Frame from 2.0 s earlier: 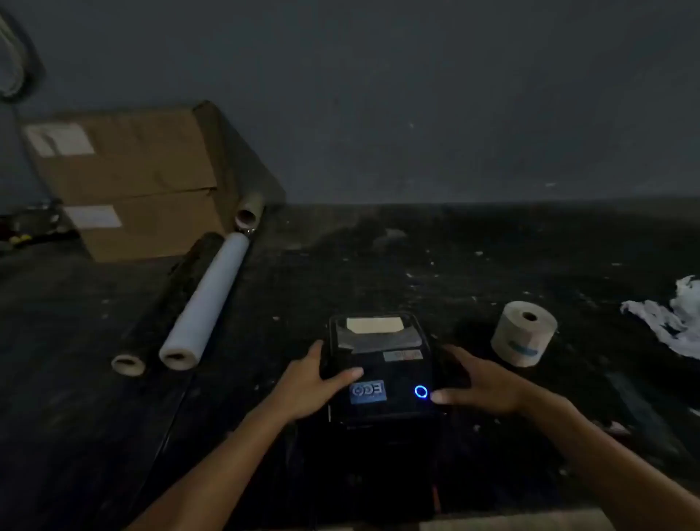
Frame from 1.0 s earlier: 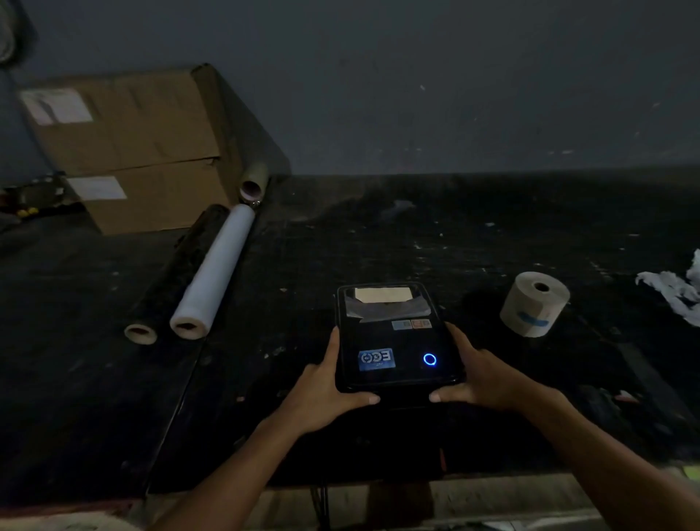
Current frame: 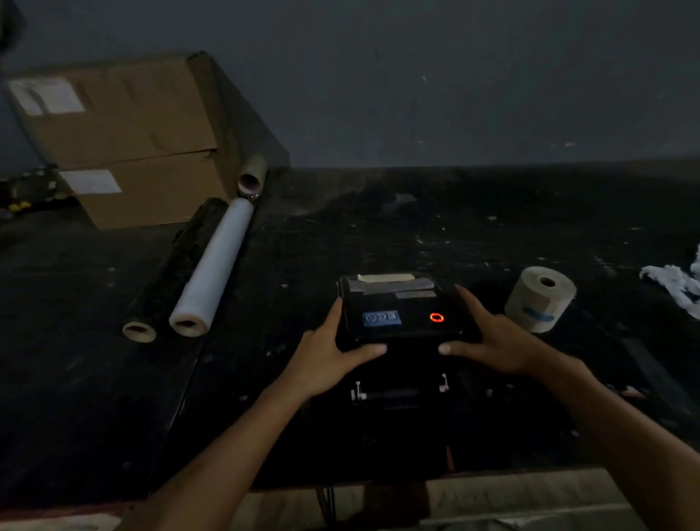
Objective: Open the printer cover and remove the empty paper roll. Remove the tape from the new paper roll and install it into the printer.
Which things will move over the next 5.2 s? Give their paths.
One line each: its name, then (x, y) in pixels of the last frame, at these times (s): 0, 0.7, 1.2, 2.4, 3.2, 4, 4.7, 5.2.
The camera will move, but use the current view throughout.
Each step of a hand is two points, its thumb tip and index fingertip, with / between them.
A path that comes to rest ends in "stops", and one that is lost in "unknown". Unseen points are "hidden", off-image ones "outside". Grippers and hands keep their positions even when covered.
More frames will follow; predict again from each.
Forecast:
black printer cover: (396, 309) (387, 239) stops
empty brown cardboard core: hidden (392, 320) (392, 320) (489, 318) (544, 346) (541, 345) (502, 356) (514, 362)
black roll spindle: hidden hidden hidden (494, 319) (543, 346) (558, 340) (562, 359) hidden
black spindle end guide: hidden hidden hidden (449, 305) (463, 342) hidden hidden hidden
left hand: (387, 346)/(355, 288) (358, 218)/(325, 210) (351, 293)/(328, 273) (451, 308)/(456, 303) (485, 346)/(459, 331) (525, 344)/(491, 332) (488, 356)/(456, 340) (508, 346)/(470, 318)
right hand: (438, 345)/(453, 280) (420, 202)/(432, 214) (429, 291)/(435, 284) (528, 315)/(524, 300) (572, 338)/(562, 336) (564, 330)/(555, 331) (589, 340)/(581, 347) (585, 318)/(584, 310)

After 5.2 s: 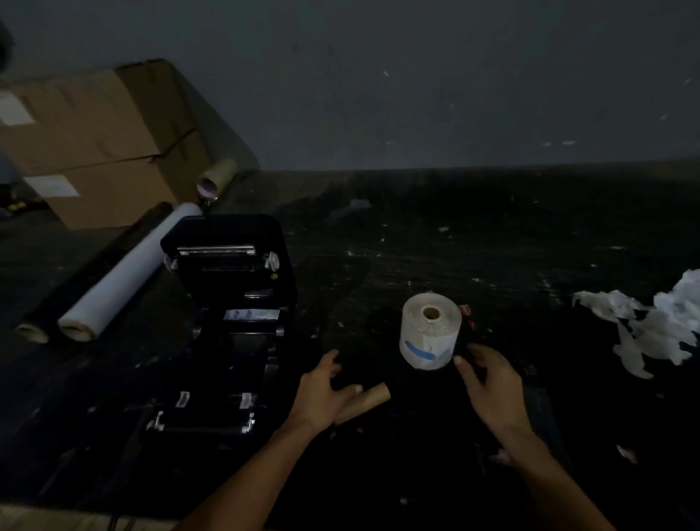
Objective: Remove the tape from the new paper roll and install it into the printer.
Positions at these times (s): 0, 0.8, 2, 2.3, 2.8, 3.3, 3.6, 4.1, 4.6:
white paper roll: (430, 331) (424, 316) (418, 324) (416, 326) (416, 327) (413, 334) stops
blue tape strip: (419, 351) (419, 320) (426, 327) (462, 355) (464, 366) stops
left hand: (360, 385)/(337, 348) (407, 296)/(399, 305) (414, 304)/(387, 299) (412, 307)/(393, 300) (412, 312)/(401, 302) (409, 324)/(390, 305) (409, 330)/(390, 307) (413, 333)/(393, 304) (408, 329)/(389, 298)
right hand: (457, 360)/(466, 350) (438, 291)/(451, 284) (436, 315)/(429, 310) (466, 341)/(463, 341) (472, 346)/(478, 343) (447, 396)/(459, 376) (451, 406)/(461, 382) (516, 346)/(549, 324) (501, 329)/(530, 309)

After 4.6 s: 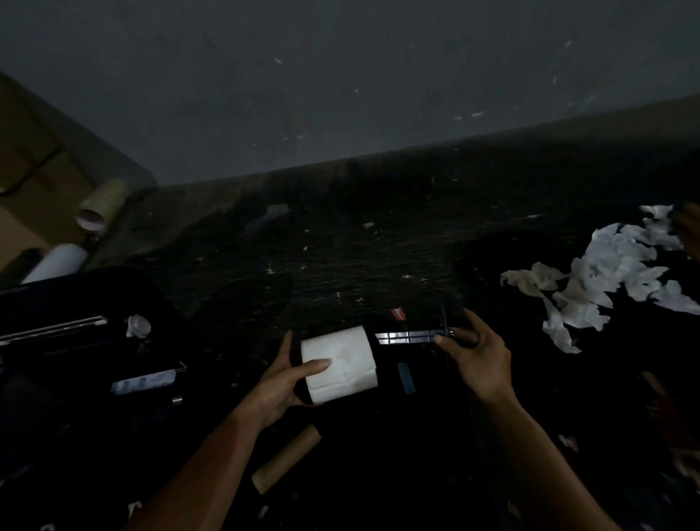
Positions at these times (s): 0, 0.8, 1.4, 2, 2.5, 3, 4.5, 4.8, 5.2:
black spindle end guide: hidden hidden hidden hidden hidden (259, 442) (288, 361) (295, 363) (297, 365)
left hand: (331, 363)/(310, 325) (331, 360)/(310, 321) (327, 357)/(313, 324) (332, 360)/(316, 328) (284, 381)/(246, 355) (267, 456)/(250, 406) (289, 361)/(275, 332) (296, 368)/(281, 340) (296, 360)/(283, 339)
right hand: (432, 338)/(458, 308) (434, 346)/(461, 320) (431, 347)/(450, 323) (356, 338)/(365, 336) (343, 355)/(356, 333) (344, 358)/(357, 336) (342, 353)/(354, 338) stops

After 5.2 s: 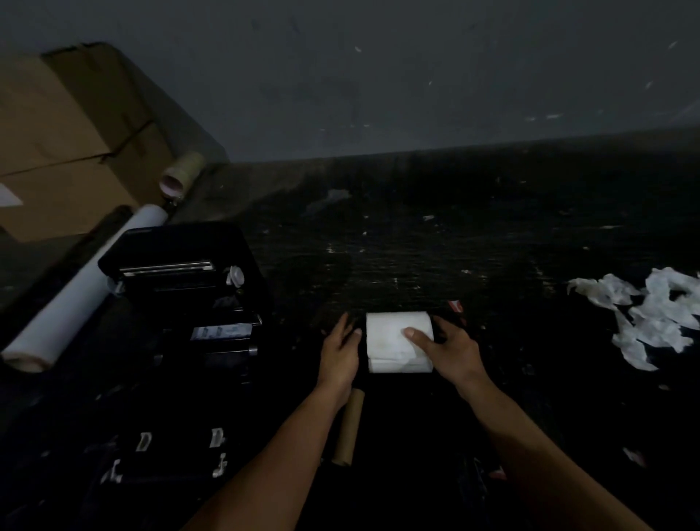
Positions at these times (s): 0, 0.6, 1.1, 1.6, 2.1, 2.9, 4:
white paper roll: (399, 342) (399, 342) (399, 343) (399, 342) (399, 343) (400, 346) (364, 324)
black spindle end guide: (359, 337) (359, 337) (347, 335) (343, 335) (349, 342) (355, 335) (314, 317)
left hand: (359, 331)/(347, 312) (359, 333)/(350, 310) (348, 333)/(339, 311) (343, 330)/(330, 311) (353, 340)/(344, 326) (366, 322)/(367, 322) (325, 299)/(299, 286)
right hand: (408, 327)/(416, 317) (408, 328)/(416, 316) (407, 329)/(418, 317) (408, 329)/(417, 316) (407, 330)/(417, 316) (438, 337)/(432, 326) (383, 303)/(412, 280)

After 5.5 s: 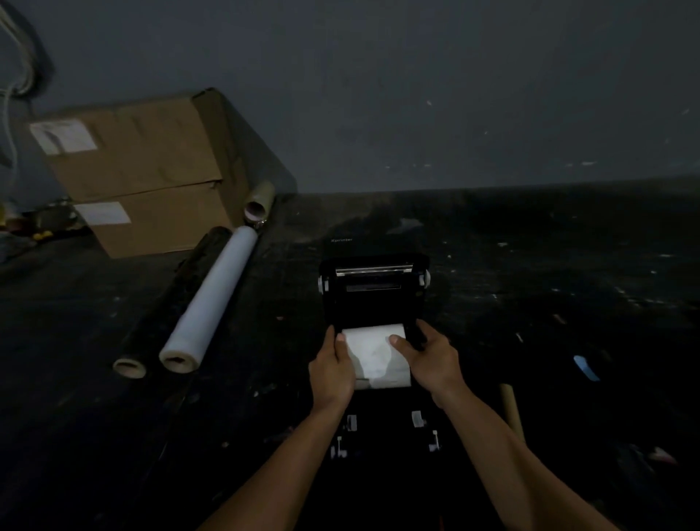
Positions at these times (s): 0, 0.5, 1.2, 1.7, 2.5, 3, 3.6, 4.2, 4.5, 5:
white paper roll: (377, 356) (378, 357) (382, 354) (381, 357) (381, 362) (384, 367) stops
left hand: (338, 333)/(330, 320) (338, 332)/(332, 323) (345, 332)/(333, 316) (345, 333)/(330, 317) (352, 336)/(341, 318) (352, 344)/(342, 327) (324, 360)/(313, 338) (363, 387)/(338, 348) (367, 405)/(347, 354) (359, 402)/(346, 357)
right hand: (389, 334)/(409, 319) (392, 332)/(412, 322) (395, 334)/(410, 332) (395, 338)/(413, 335) (396, 344)/(412, 334) (396, 343)/(411, 339) (404, 366)/(424, 347) (403, 372)/(428, 356) (403, 392)/(425, 369) (407, 402)/(420, 367)

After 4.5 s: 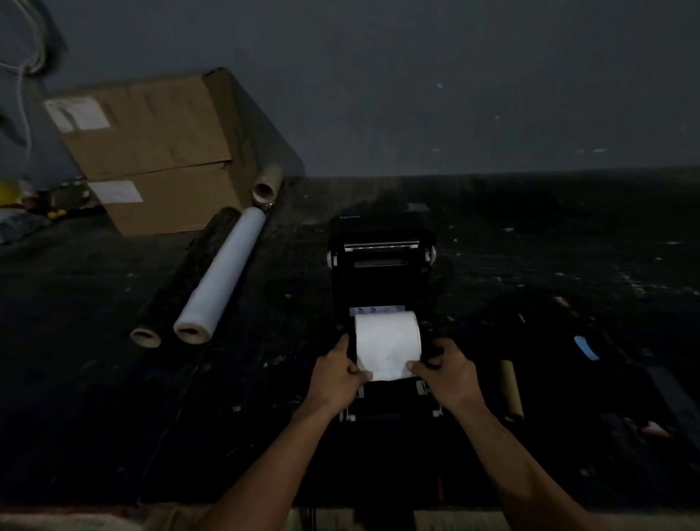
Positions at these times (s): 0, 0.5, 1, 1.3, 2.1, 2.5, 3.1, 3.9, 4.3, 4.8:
left hand: (372, 374)/(354, 327) (364, 372)/(353, 330) (364, 371)/(357, 327) (366, 374)/(357, 337) (372, 377)/(352, 328) (366, 379)/(352, 330) (366, 376)/(356, 337) (369, 377)/(342, 323) (370, 376)/(349, 324) (376, 425)/(358, 352)
right hand: (407, 363)/(428, 343) (410, 372)/(423, 341) (414, 370)/(423, 338) (414, 372)/(421, 340) (415, 376)/(425, 351) (414, 376)/(423, 351) (413, 378)/(423, 357) (413, 373)/(423, 339) (414, 378)/(425, 344) (408, 447)/(409, 387)

